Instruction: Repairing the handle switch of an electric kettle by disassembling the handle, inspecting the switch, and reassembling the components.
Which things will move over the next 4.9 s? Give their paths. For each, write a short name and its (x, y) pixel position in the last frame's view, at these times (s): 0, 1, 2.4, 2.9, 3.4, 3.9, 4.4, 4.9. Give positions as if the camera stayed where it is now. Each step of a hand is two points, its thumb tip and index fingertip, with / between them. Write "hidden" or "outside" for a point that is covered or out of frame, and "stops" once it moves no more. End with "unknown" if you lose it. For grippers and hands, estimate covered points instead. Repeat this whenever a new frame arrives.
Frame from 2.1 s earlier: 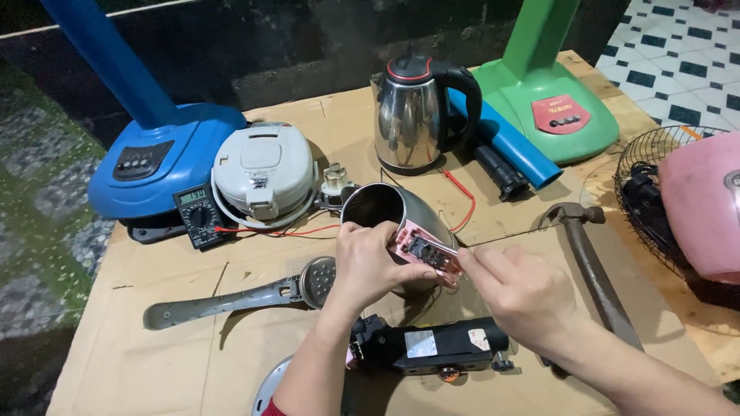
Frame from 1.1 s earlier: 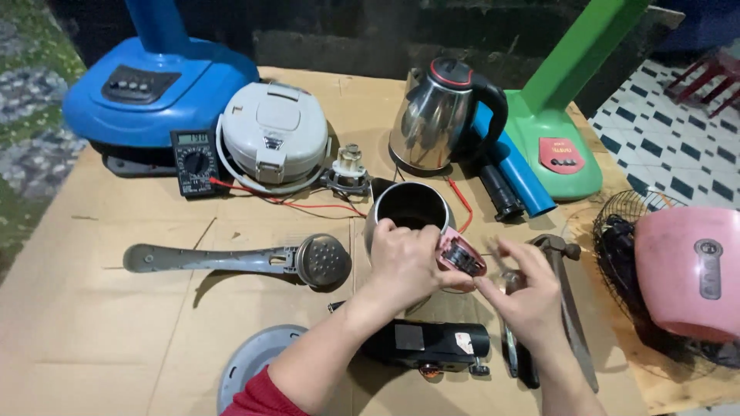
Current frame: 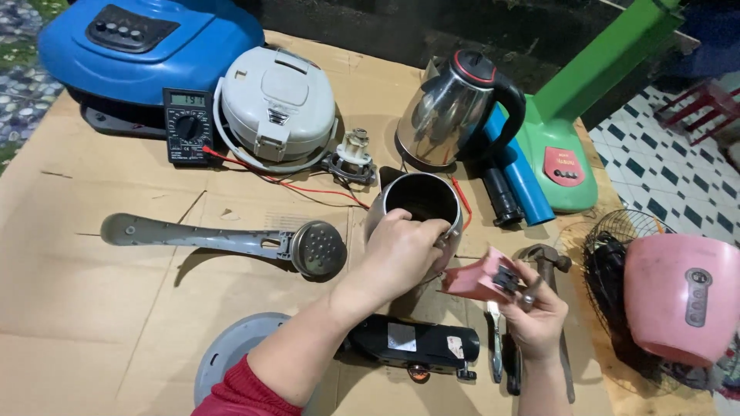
lidless steel kettle body: (413, 223) (406, 221) (431, 222) (441, 221) (440, 222) (443, 224) stops
metal-shaft screwdriver: (531, 292) (555, 272) (510, 289) (509, 286) (513, 283) (526, 283) (508, 283) (507, 284)
left hand: (437, 250)/(443, 231) (445, 236)/(449, 229) (485, 271)/(488, 265) (487, 269)/(492, 264) (486, 261)/(488, 263) (484, 266)/(483, 260) (491, 268)/(487, 265) (493, 268)/(488, 269)
right hand: (498, 306)/(516, 264) (522, 303)/(529, 269) (486, 310)/(491, 279) (486, 311)/(488, 283) (484, 311)/(482, 281) (492, 312)/(498, 281) (481, 309)/(483, 278) (478, 312)/(481, 279)

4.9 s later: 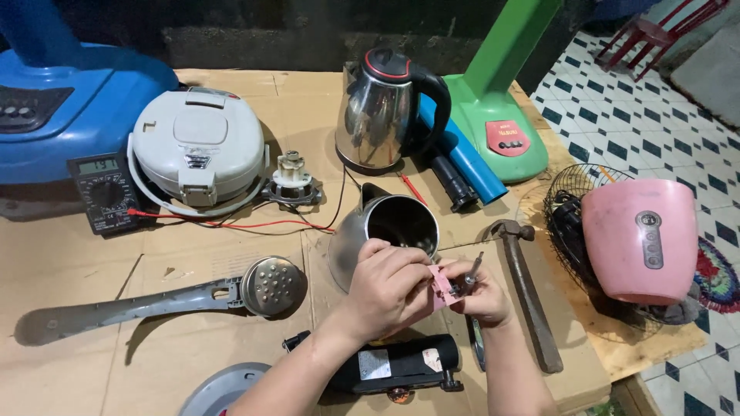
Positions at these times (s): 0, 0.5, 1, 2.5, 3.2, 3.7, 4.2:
lidless steel kettle body: (382, 238) (374, 242) (370, 242) (389, 229) (379, 242) (362, 244) (355, 248)
pink kettle handle with switch: (437, 289) (440, 287) (448, 279) (439, 278) (450, 283) (457, 268) (468, 267)
metal-shaft screwdriver: (472, 274) (475, 266) (486, 260) (470, 267) (485, 262) (486, 260) (497, 262)
left hand: (435, 276)/(433, 276) (423, 272)/(426, 270) (432, 275)/(427, 272) (417, 263)/(418, 246) (429, 264)/(417, 261) (410, 263)/(411, 259) (412, 265)/(413, 236)
right hand: (450, 310)/(445, 276) (454, 309)/(449, 270) (460, 302)/(461, 261) (454, 291)/(453, 249) (472, 282)/(466, 247) (473, 290)/(470, 248) (482, 292)/(481, 250)

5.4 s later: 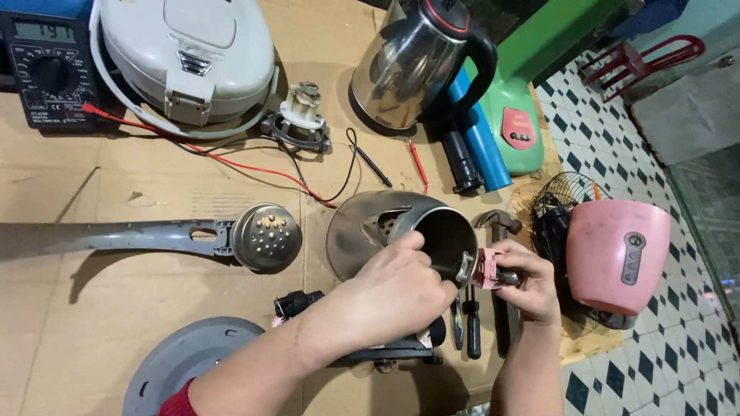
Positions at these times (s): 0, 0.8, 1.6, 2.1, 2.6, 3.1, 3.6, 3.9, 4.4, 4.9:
lidless steel kettle body: (399, 238) (392, 227) (385, 236) (392, 225) (413, 227) (423, 230) (422, 232) (420, 230) (421, 238) (418, 260)
pink kettle handle with switch: (490, 268) (474, 231) (479, 217) (475, 220) (473, 230) (477, 234) (478, 235) (476, 235) (476, 237) (473, 241)
metal-shaft screwdriver: (509, 276) (498, 236) (493, 217) (497, 221) stops
left hand: (442, 285)/(427, 300) (437, 272)/(427, 266) (446, 255)/(438, 260) (443, 262)/(433, 255) (437, 263)/(438, 250) (441, 264)/(441, 252) (448, 267)/(446, 253) (446, 264)/(444, 251) (448, 270)/(444, 258) (458, 260)/(462, 221)
right hand: (484, 293)/(493, 261) (477, 251)/(484, 224) (475, 240)/(480, 214) (480, 236)/(486, 212) (482, 243)/(479, 218) (489, 246)/(479, 218) (486, 246)/(482, 221) (486, 247)/(479, 217) stops

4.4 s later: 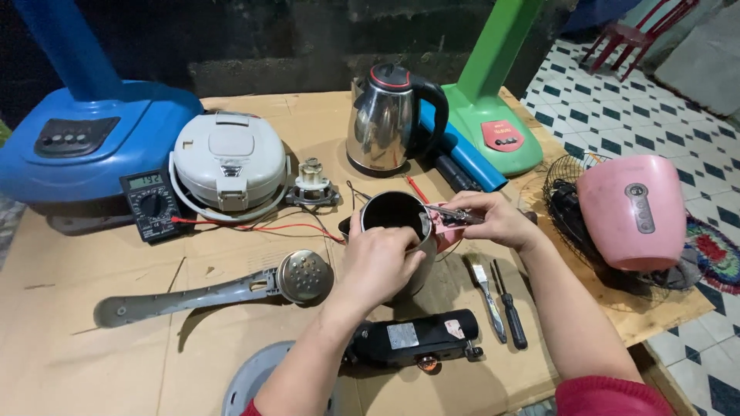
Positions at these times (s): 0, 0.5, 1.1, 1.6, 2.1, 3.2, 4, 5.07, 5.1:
lidless steel kettle body: (392, 235) (390, 250) (389, 257) (367, 252) (367, 252) (368, 250) (367, 250) (373, 246) (372, 246)
pink kettle handle with switch: (447, 225) (449, 230) (447, 234) (440, 225) (437, 223) (435, 220) (442, 215) (432, 213) (432, 213)
metal-shaft screwdriver: (453, 214) (459, 212) (452, 219) (449, 207) (448, 203) (444, 198) (452, 193) (439, 192) (439, 192)
left hand: (420, 252)/(416, 245) (420, 240)/(414, 211) (423, 241)/(419, 190) (406, 225)/(408, 176) (408, 214)/(403, 167) (408, 219)/(401, 168) (409, 218)/(398, 166) (410, 224)/(403, 162) (411, 224)/(404, 162)
right hand: (460, 234)/(442, 209) (460, 236)/(450, 210) (460, 241)/(446, 214) (452, 241)/(443, 212) (453, 233)/(445, 205) (449, 231)/(440, 203) (457, 225)/(448, 195) (441, 223)/(431, 194) (442, 223)/(432, 194)

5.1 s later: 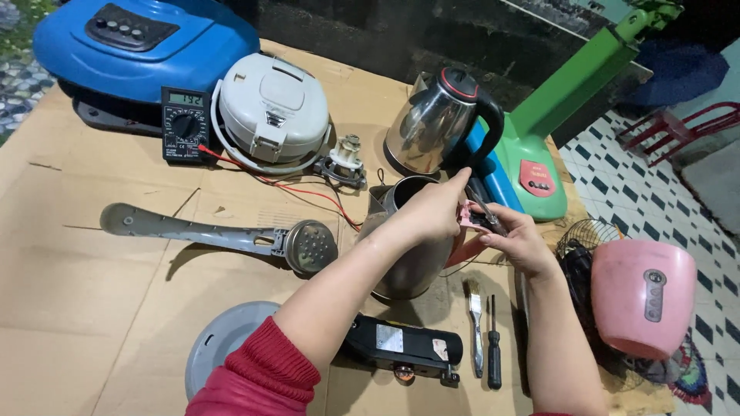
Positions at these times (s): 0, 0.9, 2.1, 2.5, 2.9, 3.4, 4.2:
lidless steel kettle body: (408, 239) (420, 257) (420, 253) (435, 258) stops
pink kettle handle with switch: (471, 229) (466, 265) (466, 266) (474, 286) (478, 295) stops
metal-shaft screwdriver: (484, 211) (472, 250) (505, 273) (531, 299) (522, 313) (516, 314) (510, 312)
left hand: (454, 231)/(466, 171) (450, 264)/(475, 200) (444, 258)/(466, 228) (444, 273)/(476, 251) (448, 287)/(482, 262) stops
right hand: (477, 241)/(476, 211) (454, 278)/(470, 241) (485, 286)/(499, 240) (546, 318)/(546, 297) (537, 326)/(537, 315) (525, 328)/(528, 318) (519, 330)/(510, 304)

